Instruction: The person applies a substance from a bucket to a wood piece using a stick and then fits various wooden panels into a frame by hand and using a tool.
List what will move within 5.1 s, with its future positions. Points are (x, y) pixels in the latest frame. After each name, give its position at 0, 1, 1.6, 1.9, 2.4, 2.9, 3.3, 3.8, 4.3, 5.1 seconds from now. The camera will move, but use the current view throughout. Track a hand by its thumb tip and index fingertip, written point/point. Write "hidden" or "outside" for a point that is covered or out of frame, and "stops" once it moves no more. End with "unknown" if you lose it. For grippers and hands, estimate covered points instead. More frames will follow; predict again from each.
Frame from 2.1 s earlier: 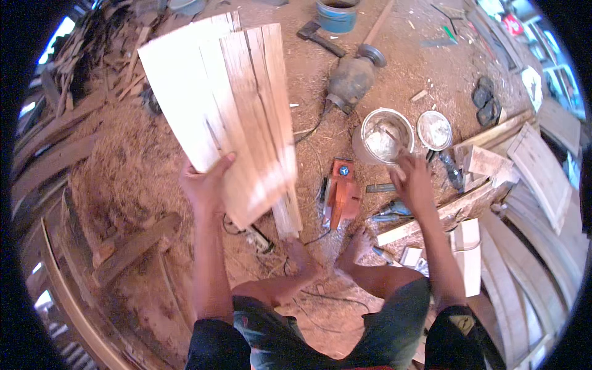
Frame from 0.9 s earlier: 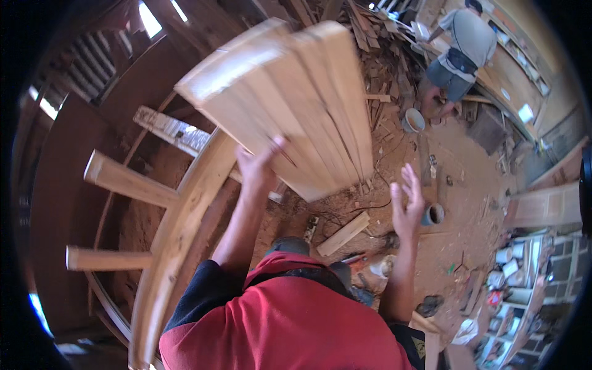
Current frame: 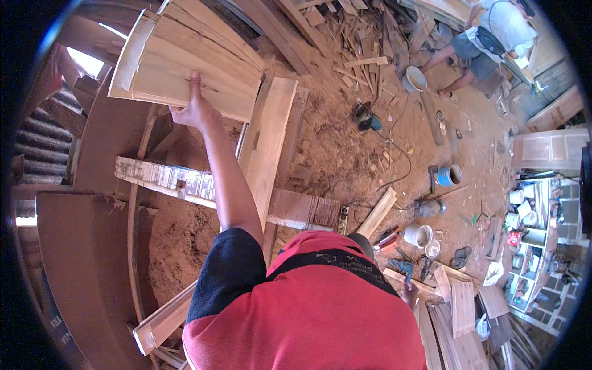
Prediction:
wide wooden panel: (194, 63) (210, 49) (222, 47) (219, 49) (249, 62) (267, 40) (261, 38) (280, 40) (269, 37) (227, 45)
left hand: (197, 73)/(173, 77) (223, 57)/(200, 60) (238, 52)/(215, 53) (238, 51)/(217, 51) (258, 150)/(245, 143) (258, 149)/(250, 147) (259, 148)/(251, 147) (257, 148)/(254, 145) (257, 149)/(254, 144) (358, 171)/(351, 168)
right hand: (403, 284)/(403, 284) (405, 274)/(406, 274) (393, 282)/(395, 281) (398, 272)/(401, 270) (360, 143)/(367, 125) (213, 55)/(235, 14) (213, 54)/(226, 12) (228, 46)/(249, 25) (225, 50)/(243, 29) (424, 286)/(424, 289)

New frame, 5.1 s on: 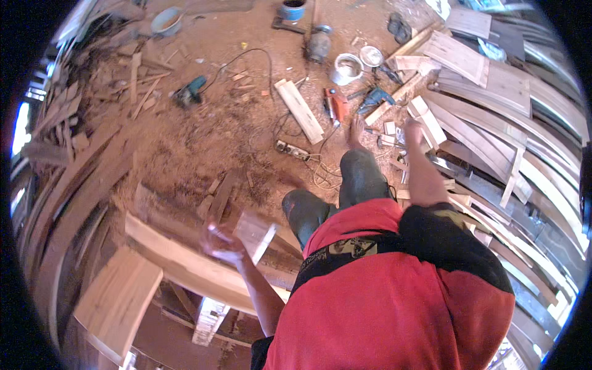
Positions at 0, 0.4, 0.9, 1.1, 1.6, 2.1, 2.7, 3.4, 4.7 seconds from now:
narrow wooden board with tenons: (299, 111) (299, 111) (299, 107) (296, 106) (283, 93) (299, 86) (315, 80) (301, 82) (303, 87)
thin glue stick: hidden hidden (353, 66) (350, 65) (348, 61) (361, 64) (355, 67) (353, 69) (365, 65)
left hand: (213, 224)/(212, 221) (337, 133)/(330, 133) (308, 109)/(292, 109) (304, 109)/(287, 108) (274, 99)/(268, 93) (290, 89)/(286, 84) (302, 84)/(298, 78) (287, 96)/(281, 88) (297, 90)/(290, 82)
right hand: (399, 123)/(403, 123) (411, 137)/(411, 134) (359, 72)/(358, 68) (357, 67)/(356, 66) (354, 64)/(354, 64) (370, 64)/(370, 62) (364, 72)/(360, 69) (362, 73)/(359, 71) (374, 68)/(372, 67)

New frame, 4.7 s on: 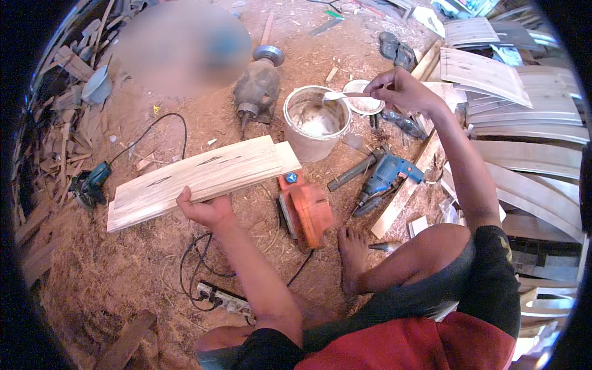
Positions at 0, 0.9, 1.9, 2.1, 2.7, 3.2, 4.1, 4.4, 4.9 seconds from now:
narrow wooden board with tenons: (204, 179) (204, 180) (114, 217) (109, 168) (265, 174) (275, 174) (254, 166) (240, 147) (223, 163)
thin glue stick: (350, 94) (285, 126) (332, 104) (312, 112) (356, 89) (325, 84) (340, 89) (331, 111) (325, 109)
left hand: (181, 190)/(180, 170) (172, 202)/(170, 177) (117, 217)/(115, 224) (129, 195)/(114, 206) (253, 170)/(246, 158) (262, 175)/(258, 161) (248, 186)/(234, 168) (230, 183)/(212, 161) (219, 182)/(223, 155)
right hand: (374, 98)/(368, 97) (313, 133)/(305, 126) (337, 104)/(337, 102) (324, 115)/(325, 115) (376, 86)/(371, 87) (335, 84)/(326, 80) (360, 88)/(353, 86) (341, 101)/(341, 100) (334, 115)/(335, 112)

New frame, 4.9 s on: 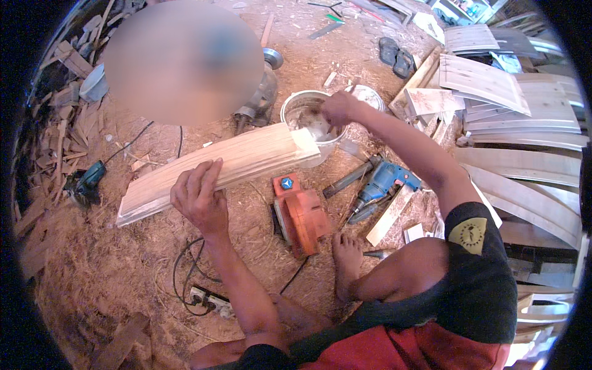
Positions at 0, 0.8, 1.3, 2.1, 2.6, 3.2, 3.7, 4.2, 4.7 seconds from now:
narrow wooden board with tenons: (217, 168) (236, 155) (226, 161) (165, 155) (119, 173) hidden hidden hidden hidden
thin glue stick: (323, 115) (329, 109) (319, 124) (326, 114) (315, 102) hidden hidden hidden hidden
left hand: (213, 188)/(217, 161) (225, 174)/(230, 148) (219, 176)/(221, 150) (187, 160)/(164, 158) (133, 184)/(124, 186) unknown
right hand: (332, 121)/(333, 118) (346, 115)/(342, 109) (341, 135)/(335, 126) (338, 116)/(334, 113) (353, 128)/(350, 105) unknown

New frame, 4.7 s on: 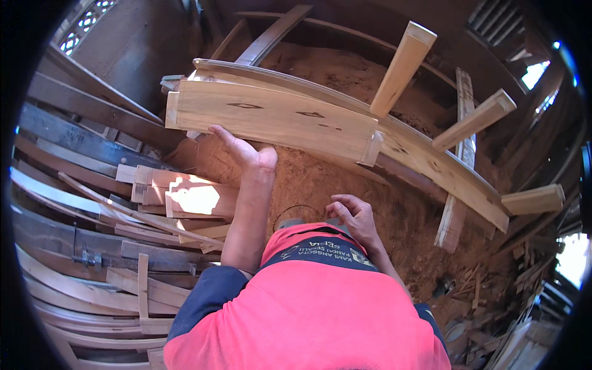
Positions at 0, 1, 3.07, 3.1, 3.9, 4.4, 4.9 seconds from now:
narrow wooden board with tenons: (273, 118) (274, 128) (190, 32) (189, 33) stops
left hand: (208, 130)/(227, 107) (235, 144)/(249, 140) (205, 186)/(215, 190) (204, 186)/(215, 190) (201, 174)/(211, 178) stops
right hand: (337, 204)/(334, 198) (313, 118)/(307, 117) (188, 25)/(194, 23) (188, 26)/(194, 23) (184, 26)/(188, 23) stops

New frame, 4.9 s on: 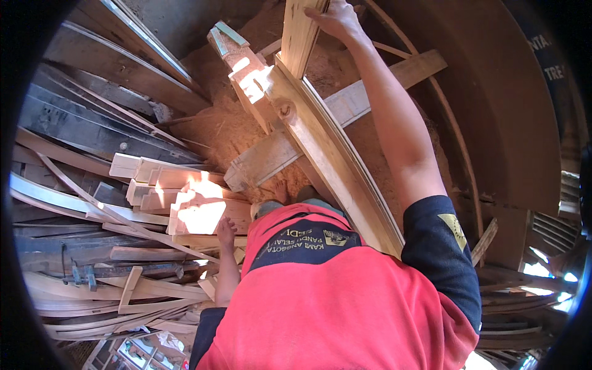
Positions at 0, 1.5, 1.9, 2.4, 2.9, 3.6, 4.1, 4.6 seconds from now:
narrow wooden board with tenons: (302, 28) (288, 21) (276, 21) (271, 19) (276, 20) (287, 20) (293, 20) (293, 20)
left hand: (223, 216)/(229, 217) (302, 26)/outside (284, 22)/(281, 9) (281, 24)/(282, 18) (295, 21)/outside (308, 26)/outside (286, 53)/(251, 28) (236, 248)/(230, 248)
right hand: (310, 9)/(320, 5) (317, 52)/(317, 27) (316, 126)/(326, 110) (319, 130)/(326, 114) (318, 126)/(326, 111) (323, 124)/(326, 110) (321, 128)/(330, 111) (321, 212)/(323, 210)

